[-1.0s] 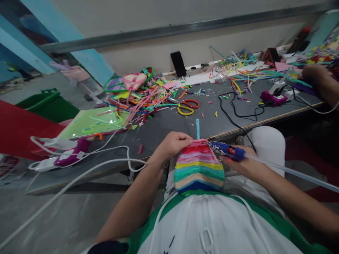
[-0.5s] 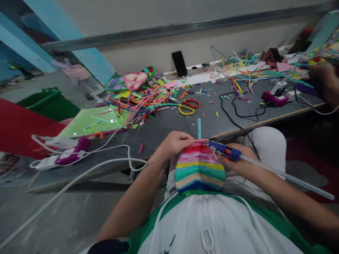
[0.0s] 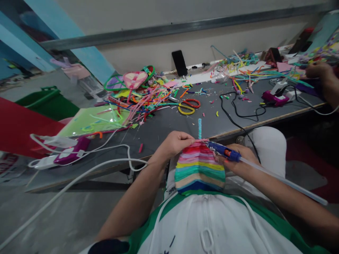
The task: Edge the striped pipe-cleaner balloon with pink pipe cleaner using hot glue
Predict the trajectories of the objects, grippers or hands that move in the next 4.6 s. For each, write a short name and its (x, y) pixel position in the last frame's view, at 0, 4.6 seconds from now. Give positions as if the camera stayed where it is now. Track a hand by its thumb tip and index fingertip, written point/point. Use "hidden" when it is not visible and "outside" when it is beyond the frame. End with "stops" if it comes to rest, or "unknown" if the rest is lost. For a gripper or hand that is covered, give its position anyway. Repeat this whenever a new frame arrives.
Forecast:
blue hot glue gun: (225, 152) (255, 134)
left hand: (194, 141)/(195, 144) (200, 148)/(202, 154)
right hand: (219, 158)/(222, 158) (256, 148)/(253, 147)

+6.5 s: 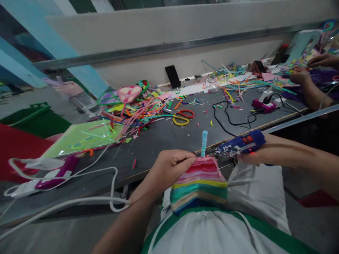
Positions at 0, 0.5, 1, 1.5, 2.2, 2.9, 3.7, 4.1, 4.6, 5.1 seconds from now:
blue hot glue gun: (242, 145) (240, 146) (241, 146) (242, 170) (222, 181) (220, 177) (227, 175) (231, 178) (231, 178) (234, 179)
left hand: (195, 159)/(197, 166) (194, 160)/(195, 165) (194, 159)/(196, 163) (193, 155)/(194, 158) stops
right hand: (241, 160)/(245, 160) (241, 159)/(241, 160) (241, 159)/(241, 160) (238, 176)/(242, 174) (221, 179)/(227, 178) (222, 173)/(227, 176) (231, 170)/(233, 174) (234, 171)/(236, 175) (233, 171)/(236, 175) (236, 173)/(238, 176)

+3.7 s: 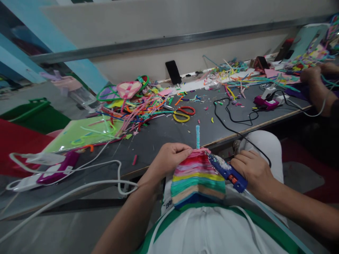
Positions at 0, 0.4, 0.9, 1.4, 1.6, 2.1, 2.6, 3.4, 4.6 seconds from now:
blue hot glue gun: (228, 172) (232, 175) (232, 174) (235, 176) (233, 176) (230, 175) (232, 178) (246, 190) (231, 176)
right hand: (232, 167)/(234, 171) (235, 168)/(237, 172) (234, 168)/(237, 171) (237, 170)/(239, 172) (236, 171)/(238, 174) (234, 170)/(236, 173) (235, 174)/(237, 176) (247, 184)/(249, 189) (232, 174)/(237, 175)

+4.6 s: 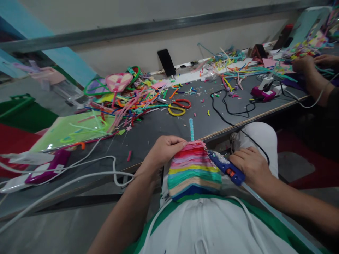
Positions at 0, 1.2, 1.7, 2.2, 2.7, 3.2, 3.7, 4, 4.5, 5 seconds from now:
blue hot glue gun: (227, 168) (250, 162) (244, 149) (242, 146) (221, 125) (215, 128) (218, 126) (216, 125) (215, 118) (212, 123)
left hand: (186, 144)/(188, 145) (187, 143)/(188, 145) (189, 144)/(190, 146) (188, 145)/(190, 148) (191, 146)/(193, 149) stops
right hand: (228, 166)/(233, 167) (240, 172)/(238, 166) (238, 142)/(234, 147) (229, 152)/(227, 146) (211, 140)/(209, 136) (208, 147)/(203, 144) (208, 140)/(205, 136) (209, 134)/(207, 131) (205, 140)/(203, 133) (204, 146)/(205, 142)

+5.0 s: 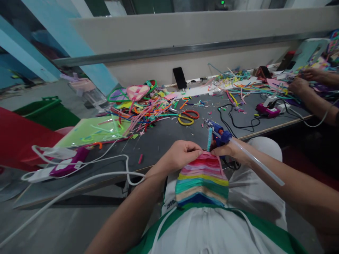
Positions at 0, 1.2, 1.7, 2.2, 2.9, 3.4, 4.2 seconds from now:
blue hot glue gun: (220, 135) (219, 135) (219, 135) (224, 155) (231, 183) stops
left hand: (201, 153)/(203, 157) (196, 153)/(197, 153) (195, 152)/(195, 155) (194, 154)/(196, 156) (194, 155)/(197, 157) stops

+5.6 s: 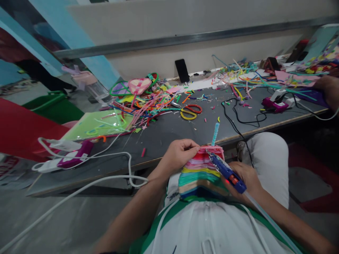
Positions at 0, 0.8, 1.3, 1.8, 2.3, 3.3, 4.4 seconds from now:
blue hot glue gun: (228, 174) (224, 173) (232, 175) (225, 174) (222, 172) (251, 150) (235, 133)
right hand: (225, 179)/(226, 175) (221, 179)/(223, 176) (227, 179)/(228, 176) (221, 180)/(221, 172) (218, 178)/(220, 172) (241, 157)/(245, 162) (236, 146)/(251, 153)

